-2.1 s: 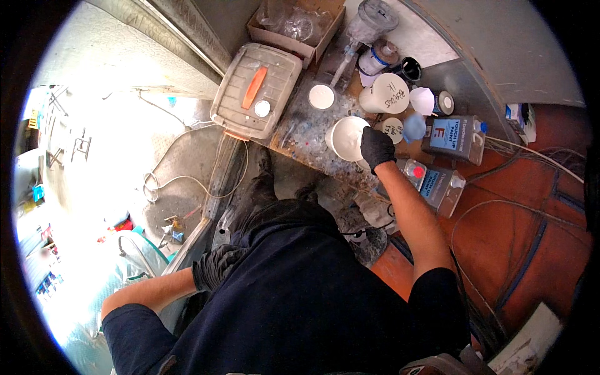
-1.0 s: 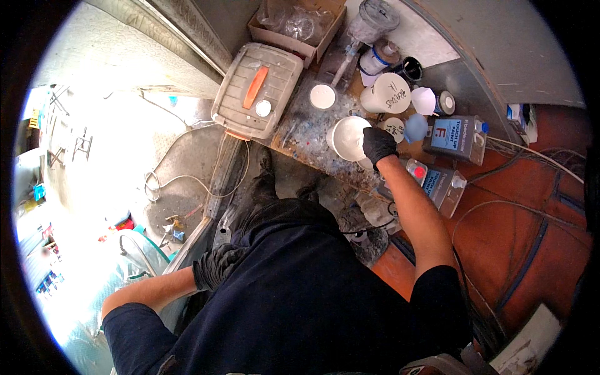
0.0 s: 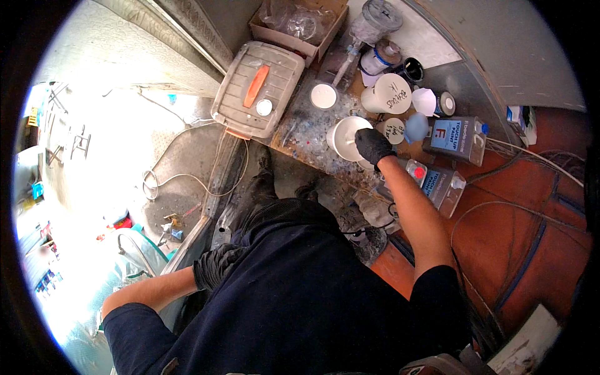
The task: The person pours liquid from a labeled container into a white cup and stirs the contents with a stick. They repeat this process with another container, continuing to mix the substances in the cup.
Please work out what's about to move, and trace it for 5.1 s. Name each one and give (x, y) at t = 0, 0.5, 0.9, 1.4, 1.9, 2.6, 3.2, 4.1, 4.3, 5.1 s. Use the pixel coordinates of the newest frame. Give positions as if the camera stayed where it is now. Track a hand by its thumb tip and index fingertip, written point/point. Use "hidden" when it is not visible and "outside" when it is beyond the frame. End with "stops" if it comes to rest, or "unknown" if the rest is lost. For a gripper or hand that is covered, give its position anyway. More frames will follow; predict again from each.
paint-coated wooden stirring stick: (352, 142) (360, 133) (354, 133) (364, 131) (357, 143) (353, 142) (362, 138) (356, 130) (356, 146) (352, 139)
right hand: (358, 138)/(360, 139) (365, 134)/(368, 136) (365, 133)/(367, 134) (371, 134)/(373, 137) (362, 139)/(366, 142) (360, 142)/(362, 143) (366, 141)/(368, 142) (366, 134)/(368, 135) (361, 143)/(364, 144) (363, 141)/(366, 142)

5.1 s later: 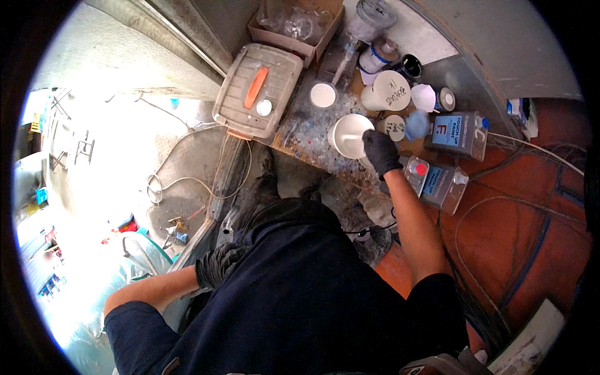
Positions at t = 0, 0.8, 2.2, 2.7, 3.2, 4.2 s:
paint-coated wooden stirring stick: (353, 137) (361, 129) (410, 153) (433, 162) (439, 163) (374, 134)
right hand: (364, 139)/(367, 140) (367, 133)/(369, 134) (443, 176)/(444, 169) (468, 193)/(465, 187) (471, 197)/(471, 191) (384, 135)/(389, 134)

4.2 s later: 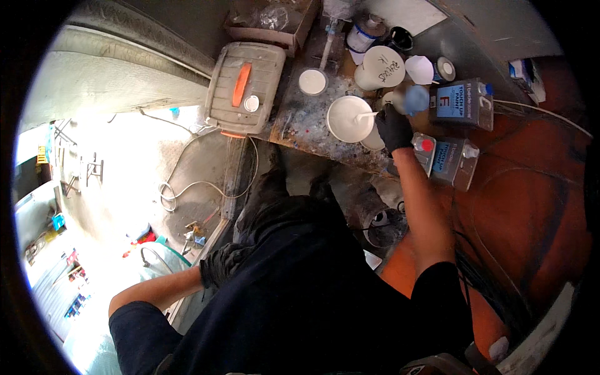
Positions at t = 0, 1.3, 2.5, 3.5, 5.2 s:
metal touch-up paint can with blue label and clear spout: (454, 162) (469, 169) (379, 189) (424, 195) (447, 159)
left hand: (245, 272)/(253, 256) (270, 276)/(275, 257) (205, 262)/(211, 250) (242, 258)/(250, 247) (221, 272)/(229, 259)
right hand: (379, 114)/(385, 112) (448, 172)/(460, 178) (384, 185)/(414, 163) (415, 203)/(451, 193) (365, 123)/(368, 121)

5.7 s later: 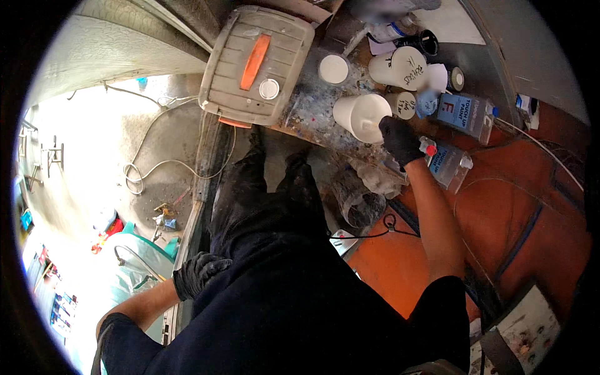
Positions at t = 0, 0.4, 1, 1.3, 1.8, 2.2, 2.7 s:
paint-coated wooden stirring stick: (373, 123) (371, 122) (383, 124) (384, 111) (373, 128) (378, 124) (385, 119)

